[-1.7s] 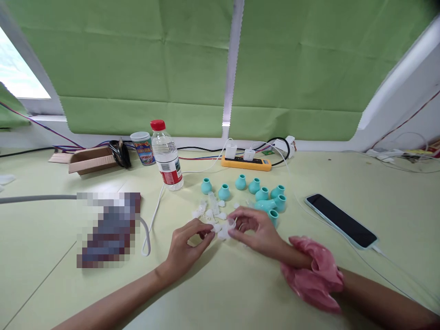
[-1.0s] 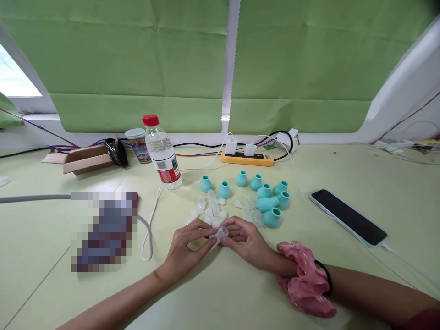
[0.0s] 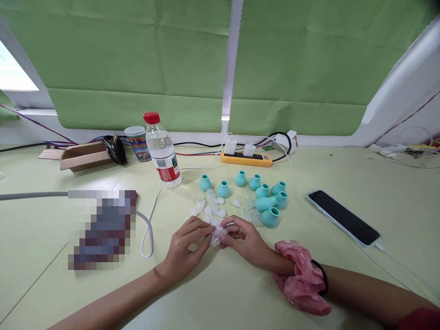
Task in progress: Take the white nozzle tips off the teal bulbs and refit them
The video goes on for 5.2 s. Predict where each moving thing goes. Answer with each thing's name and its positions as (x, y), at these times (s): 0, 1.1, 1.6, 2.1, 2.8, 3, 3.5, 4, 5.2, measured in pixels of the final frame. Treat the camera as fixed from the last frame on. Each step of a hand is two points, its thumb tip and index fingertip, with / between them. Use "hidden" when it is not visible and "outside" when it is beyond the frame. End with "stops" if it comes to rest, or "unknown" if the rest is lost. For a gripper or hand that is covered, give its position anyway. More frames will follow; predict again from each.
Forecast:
clear plastic connector: (219, 237) (221, 234) (217, 236) (216, 241) (215, 241) (216, 238) (215, 236) (215, 237) (207, 228)
left hand: (210, 236)/(219, 232) (214, 242)/(225, 236) (218, 245)/(221, 231) (219, 250)/(220, 237) (219, 249)/(221, 235) (219, 249)/(223, 231) (217, 245)/(221, 230) (215, 245)/(222, 230) (208, 233)/(216, 222)
right hand: (220, 237)/(222, 229) (220, 238)/(223, 228) (223, 246)/(220, 239) (223, 246)/(217, 241) (222, 246)/(218, 241) (221, 244)/(218, 237) (223, 242)/(218, 235) (221, 243)/(217, 234) (269, 220)/(269, 209)

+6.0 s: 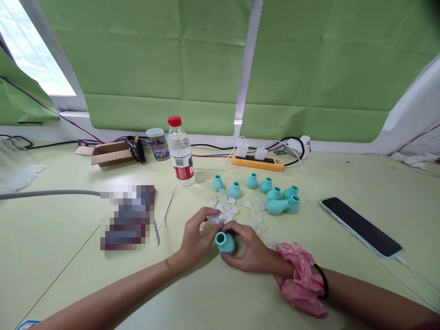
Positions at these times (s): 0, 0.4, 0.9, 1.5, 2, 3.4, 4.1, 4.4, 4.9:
teal bulb: (225, 242) (232, 227) (233, 231) (235, 232) (234, 233) (236, 233) (237, 232) (235, 239) (234, 240)
clear plastic connector: (216, 219) (216, 220) (216, 220) (217, 224) (218, 222) (220, 230) (220, 229) (216, 238) (215, 238)
left hand: (220, 224)/(219, 216) (218, 224)/(225, 216) (217, 225)/(218, 213) (216, 222)/(215, 219) (218, 222)/(223, 214) (224, 233)/(222, 235) (226, 233)/(227, 234) (202, 204)/(208, 201) (216, 224)/(223, 220)
right hand: (225, 255)/(221, 237) (234, 236)/(225, 222) (225, 235)/(225, 226) (225, 236)/(226, 224) (224, 237)/(225, 228) (231, 233)/(228, 230) (228, 239)/(227, 232) (225, 246)/(225, 240) (221, 250)/(223, 240)

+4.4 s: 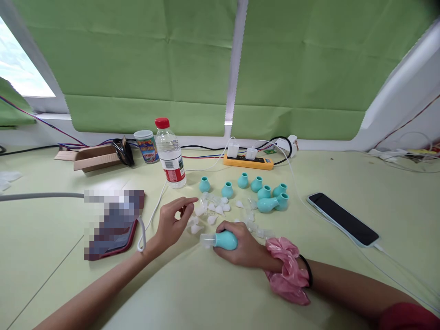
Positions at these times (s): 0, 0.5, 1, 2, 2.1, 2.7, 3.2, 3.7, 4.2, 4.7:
clear plastic connector: (208, 240) (207, 241) (216, 230) (215, 227) (215, 228) (214, 226) (214, 224) (214, 224) (212, 226) (216, 228)
left hand: (193, 207)/(199, 203) (208, 227)/(215, 222) (207, 231)/(211, 227) (206, 213)/(206, 215) (206, 214)/(206, 215) (208, 217)/(203, 220) (205, 213)/(207, 216) (205, 214)/(207, 215) (207, 220)/(215, 218) (211, 222)/(221, 217)
right hand: (217, 248)/(217, 242) (213, 252)/(215, 242) (216, 239)/(219, 237) (217, 235)/(217, 238) (217, 235)/(218, 237) (215, 236)/(217, 237) (215, 229)/(217, 235) (214, 228)/(214, 234) (211, 236)/(213, 239) (216, 234)/(216, 238)

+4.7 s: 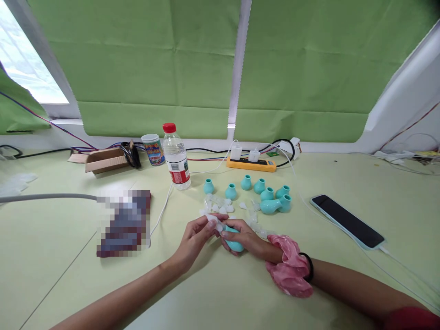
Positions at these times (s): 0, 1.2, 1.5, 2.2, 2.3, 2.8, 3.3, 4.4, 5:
teal bulb: (234, 240) (231, 239) (231, 236) (194, 189) stops
clear plastic connector: (220, 227) (218, 227) (221, 223) (190, 180) stops
white nozzle tip: (212, 220) (211, 219) (216, 213) (188, 174) (189, 174) stops
left hand: (216, 220)/(225, 217) (216, 220)/(223, 218) (219, 216)/(226, 210) (192, 181)/(188, 164) (201, 198)/(203, 181) (212, 224)/(222, 220) (207, 220)/(216, 214) (207, 222)/(210, 222) (213, 222)/(214, 221)
right hand: (221, 232)/(220, 237) (219, 235)/(222, 240) (221, 231)/(218, 229) (216, 234)/(217, 233) (219, 234)/(217, 230) (222, 223)/(216, 209) (224, 220)/(218, 210) (219, 233)/(209, 218) (221, 228)/(213, 212)

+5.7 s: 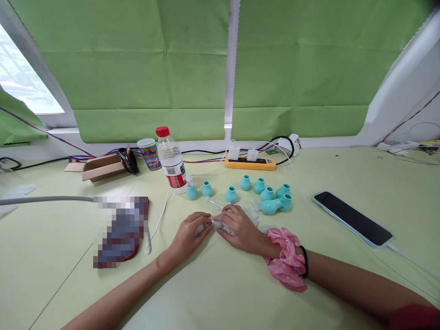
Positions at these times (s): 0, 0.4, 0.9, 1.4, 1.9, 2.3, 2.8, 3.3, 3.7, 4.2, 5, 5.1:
right hand: (218, 228)/(213, 222) (219, 226)/(214, 218) (220, 222)/(213, 221) (220, 218)/(214, 218) (219, 228)/(214, 221) (218, 228)/(214, 220) (218, 227)/(214, 220) (218, 225)/(215, 220) (217, 224)/(215, 220) (218, 225)/(214, 220) stops

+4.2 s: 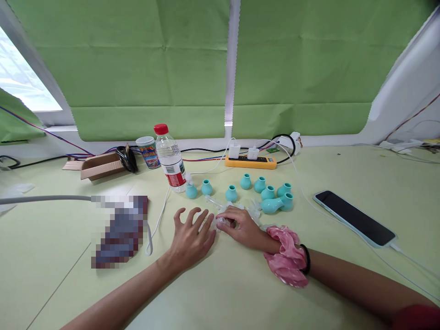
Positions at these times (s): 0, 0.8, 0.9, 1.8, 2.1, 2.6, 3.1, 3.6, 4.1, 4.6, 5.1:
teal bulb: (232, 193) (232, 193) (232, 193) (232, 193) (232, 193) (232, 193) (232, 193) (237, 189) (229, 228) (228, 232) (231, 233)
clear plastic connector: (221, 223) (220, 223) (221, 223) (220, 224) (216, 227) (214, 228) (209, 220) (203, 219) (205, 228) (208, 228) (210, 232)
left hand: (212, 229)/(217, 218) (212, 228)/(217, 222) (211, 228)/(216, 222) (210, 231)/(213, 217) (214, 233)/(216, 224) (213, 233)/(217, 225) (209, 225)/(211, 216) (204, 224)/(211, 218) (208, 233)/(209, 226) (213, 229)/(211, 229) (215, 236)/(213, 233)
right hand: (217, 225)/(214, 220) (217, 227)/(214, 221) (217, 227)/(214, 221) (220, 229)/(215, 222) (220, 231)/(214, 228) (220, 232)/(212, 228) (223, 214)/(223, 190) (230, 206)/(229, 193) (230, 239)/(228, 242) (226, 236)/(219, 239) (225, 239)/(219, 229)

